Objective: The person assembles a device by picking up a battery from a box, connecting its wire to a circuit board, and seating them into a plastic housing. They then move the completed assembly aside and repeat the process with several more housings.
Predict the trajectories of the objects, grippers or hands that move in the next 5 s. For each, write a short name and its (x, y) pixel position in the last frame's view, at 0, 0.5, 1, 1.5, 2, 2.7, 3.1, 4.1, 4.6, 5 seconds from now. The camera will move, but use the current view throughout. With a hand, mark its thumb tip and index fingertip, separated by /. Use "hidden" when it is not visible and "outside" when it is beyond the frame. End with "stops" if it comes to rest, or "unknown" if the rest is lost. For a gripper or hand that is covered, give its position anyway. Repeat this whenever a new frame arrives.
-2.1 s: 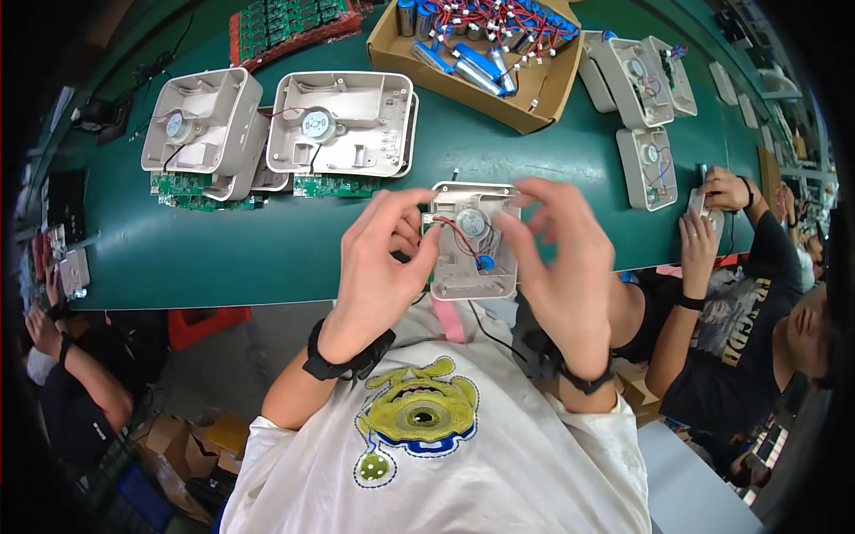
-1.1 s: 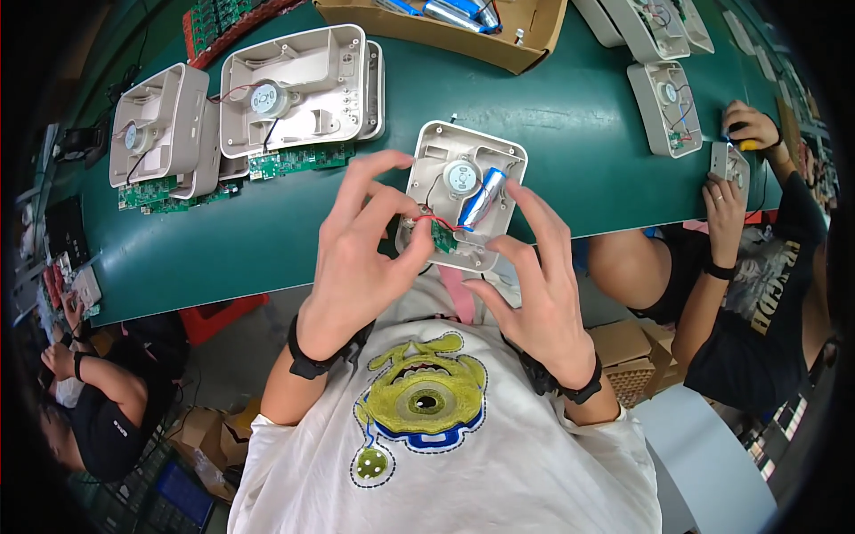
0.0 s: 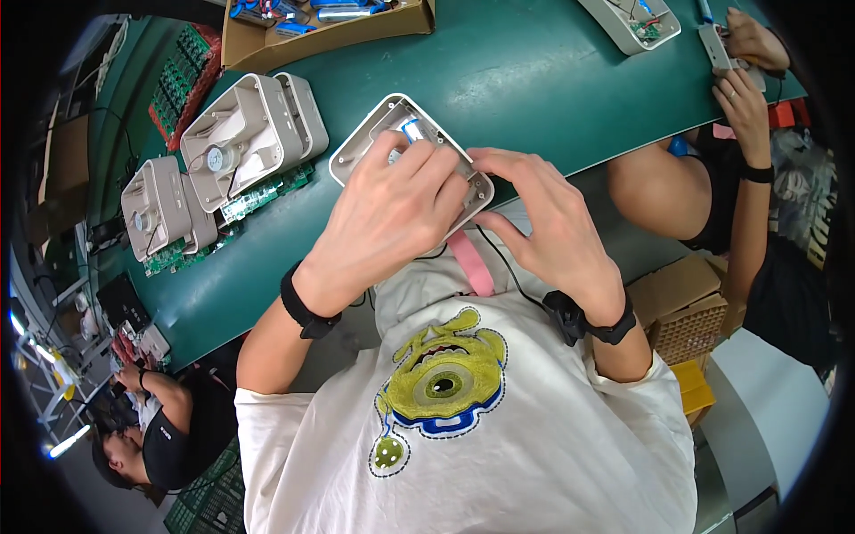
white plastic housing with speaker: (410, 168) (408, 168) (406, 168) (406, 167) (405, 168) (403, 167) (503, 117) (578, 17) stops
white plastic housing with speaker: (240, 140) (240, 140) (240, 140) (240, 140) (240, 140) (240, 140) (240, 140) (240, 144) (359, 143) (430, 191)
blue battery with wire: (415, 135) (416, 137) (408, 134) (407, 130) (404, 129) (423, 137) (521, 95) hidden hidden hidden
green circuit board: hidden hidden hidden hidden hidden (393, 206) (496, 149) (578, 19) stops
green circuit board: (267, 192) (267, 192) (267, 192) (267, 192) (267, 192) (267, 192) (267, 192) (275, 184) (303, 212) (367, 197)
left hand: (447, 206)/(448, 187) (440, 201)/(431, 197) (448, 198)/(446, 177) (443, 192)/(441, 179) (449, 187)/(447, 174) (337, 225)/(329, 192) (316, 275)/(312, 268) (285, 189)/(270, 191) (322, 198)/(302, 195) (383, 206)/(373, 199)
right hand: (485, 214)/(482, 162) (483, 211)/(480, 159) (486, 207)/(481, 159) (486, 208)/(482, 159) (485, 208)/(484, 160) (432, 252)/(439, 137) (498, 180)/(537, 85) (267, 136)/(207, 113) (385, 172)/(357, 106) (443, 187)/(451, 134)

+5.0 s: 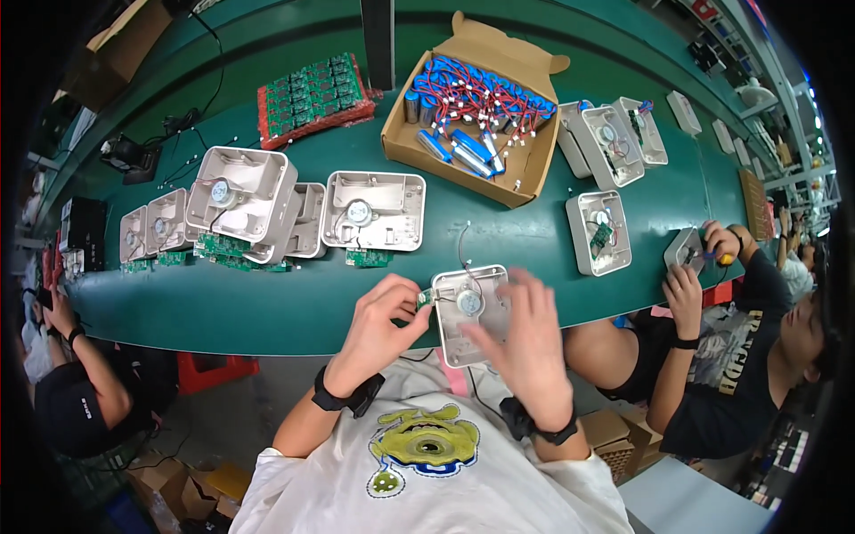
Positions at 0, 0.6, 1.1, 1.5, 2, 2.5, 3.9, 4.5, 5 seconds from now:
left hand: (424, 311)/(420, 303) (425, 307)/(422, 290) (426, 305)/(422, 289) (427, 304)/(425, 285) (431, 306)/(435, 284) stops
right hand: (481, 315)/(506, 284) (475, 236)/(462, 238) (492, 249)/(474, 242) (488, 272)/(477, 271) (451, 296)/(455, 294) (455, 295)/(456, 292) (545, 279)/(548, 268) (468, 291)/(468, 293) (455, 298)/(461, 297)

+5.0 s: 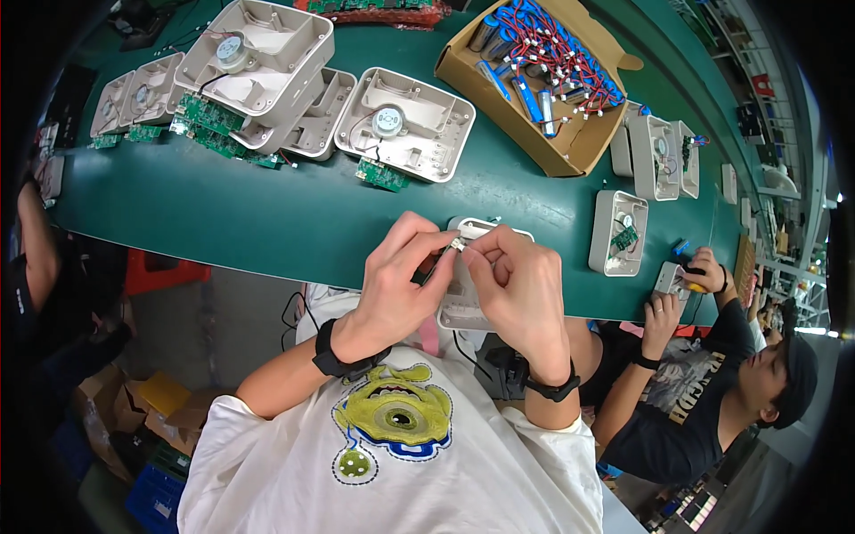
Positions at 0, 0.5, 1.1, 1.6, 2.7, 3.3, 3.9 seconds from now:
white plastic housing with speaker: (478, 274) (478, 274) (479, 276) (503, 246) (597, 230) stops
white plastic housing with speaker: (405, 124) (405, 124) (405, 124) (405, 124) (435, 232) (486, 263) (486, 263)
blue battery with wire: hidden hidden (513, 250) (518, 226) (616, 204) stops
green circuit board: (446, 251) (446, 247) (461, 304) (484, 293) hidden hidden hidden
green circuit board: (382, 175) (382, 175) (382, 175) (382, 175) (381, 205) (419, 207) (449, 210)
left hand: (447, 256)/(455, 234) (449, 250)/(461, 231) (451, 286)/(449, 275) (453, 303)/(469, 295) (382, 231)/(403, 215) (414, 224)/(425, 187) (443, 220)/(449, 203)
right hand: (469, 254)/(476, 254) (481, 247)/(481, 242) (452, 338)/(524, 274) (471, 297)/(536, 243) (440, 211)/(429, 184) (500, 213)/(488, 206) (521, 242)/(515, 232)

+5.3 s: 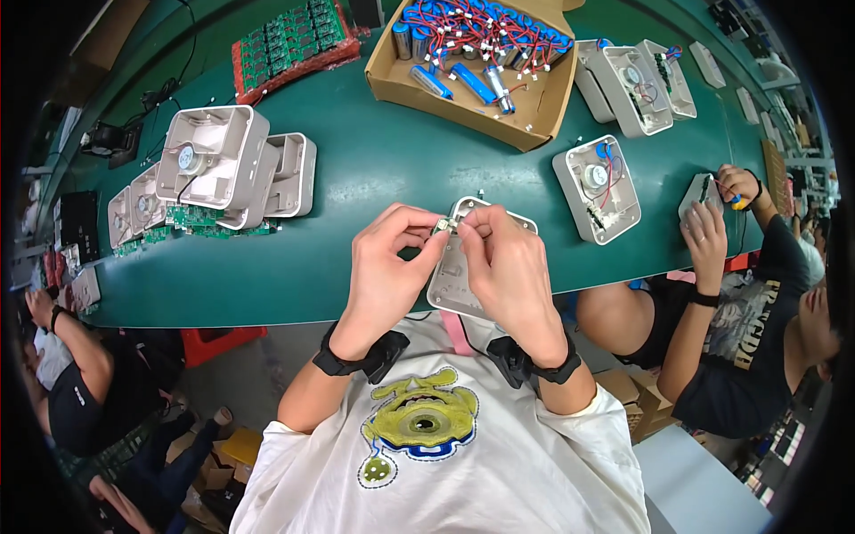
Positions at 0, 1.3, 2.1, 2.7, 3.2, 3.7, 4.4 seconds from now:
blue battery with wire: (498, 89) (492, 87) (517, 250) hidden hidden (521, 236) (506, 249)
green circuit board: (442, 227) (436, 235) (445, 237) (443, 250) (444, 257) (451, 248) hidden
left hand: (442, 237)/(441, 221) (440, 241)/(442, 224) (448, 243)/(449, 227) (454, 242)/(453, 228) (454, 246)/(454, 233) (459, 252)/(458, 234) (461, 295)/(456, 291)
right hand: (467, 226)/(473, 225) (532, 81)/(532, 69) (523, 221)/(515, 221) (477, 241)/(483, 244) (471, 240)/(480, 244) (513, 252)/(505, 219) (454, 319)/(506, 250)

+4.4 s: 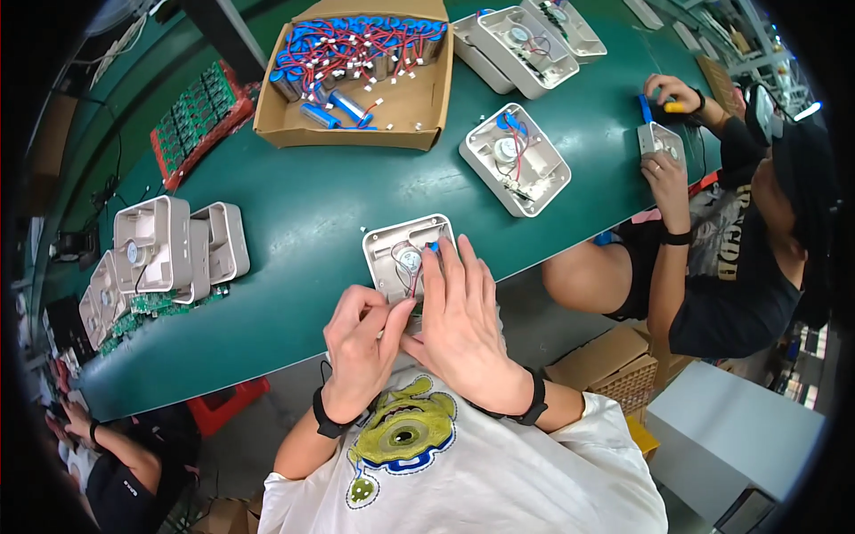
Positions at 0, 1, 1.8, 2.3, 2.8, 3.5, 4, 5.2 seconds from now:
white plastic housing with speaker: (413, 264) (527, 164) stops
white plastic housing with speaker: (150, 244) (150, 244) (150, 244) (150, 244) (178, 238) (295, 192) (436, 202) (455, 257)
white plastic housing with speaker: (187, 267) (187, 267) (202, 258) (205, 254) (221, 258) (304, 204) stops
white plastic housing: (222, 242) (222, 242) (239, 249) (243, 248) (259, 251) (374, 194) stops
white plastic housing with speaker: hidden (130, 281) (130, 281) (130, 281) (155, 268) (230, 217) stops
white plastic housing with speaker: (107, 287) (107, 287) (107, 287) (107, 287) (127, 280) (172, 230) stops
white plastic housing with speaker: hidden (93, 322) (93, 322) (93, 322) (105, 302) (135, 245) (119, 251) (119, 251)
blue battery with wire: (433, 250) hidden hidden hidden hidden hidden hidden (545, 168)
green circuit board: (152, 303) (152, 303) (152, 303) (152, 303) (186, 296) (300, 259) (430, 283) (402, 266)
left hand: (402, 306)/(396, 304) (128, 344)/(124, 337) (178, 301)/(173, 284) (81, 330)/(74, 342) (98, 292)/(104, 292) (105, 249)/(95, 258) (365, 347)/(370, 331) (416, 275)/(404, 263)
right hand: (406, 329)/(432, 251) (520, 185)/(550, 131) (259, 273)/(230, 226) (260, 272)/(234, 224) (278, 270)/(249, 218) (400, 257)/(421, 177) (460, 277)/(494, 211) (469, 212)/(464, 202)

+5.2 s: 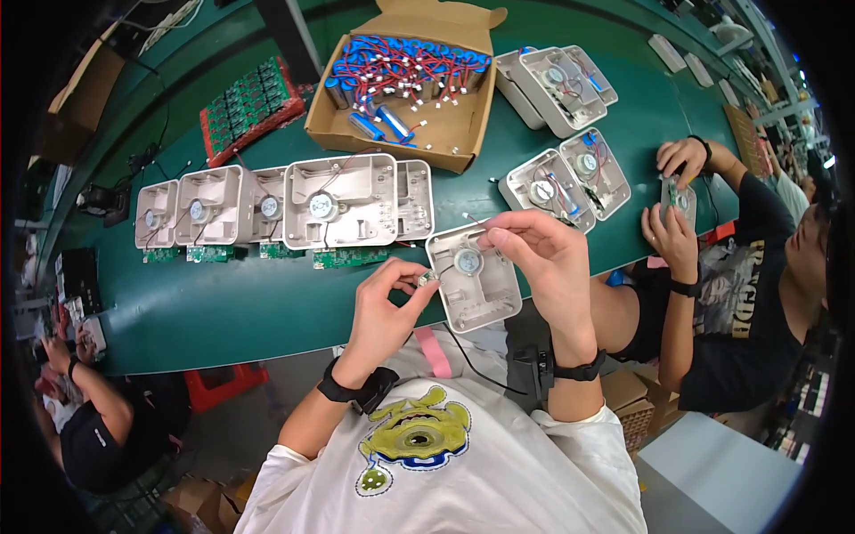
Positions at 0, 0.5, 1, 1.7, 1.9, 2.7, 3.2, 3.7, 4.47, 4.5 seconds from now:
blue battery with wire: (394, 124) (394, 124) (394, 124) (394, 124) (394, 124) (394, 124) (444, 145) (477, 259) hidden hidden
left hand: (436, 289)/(426, 276) (433, 282)/(425, 268) (437, 287)/(431, 268) (433, 294)/(433, 271) (437, 294)/(435, 274) (427, 291)/(426, 274) (422, 284)/(417, 269) (427, 276)/(425, 257) (429, 270)/(420, 255) (430, 270)/(420, 255)
right hand: (492, 236)/(489, 226) (504, 249)/(504, 242) (451, 280)/(454, 275) (459, 283)/(459, 283) (457, 283)/(458, 281) (437, 129)/(445, 122) (520, 103)/(497, 93) (521, 228)/(508, 202) (467, 274)/(459, 266) (463, 279)/(454, 273)

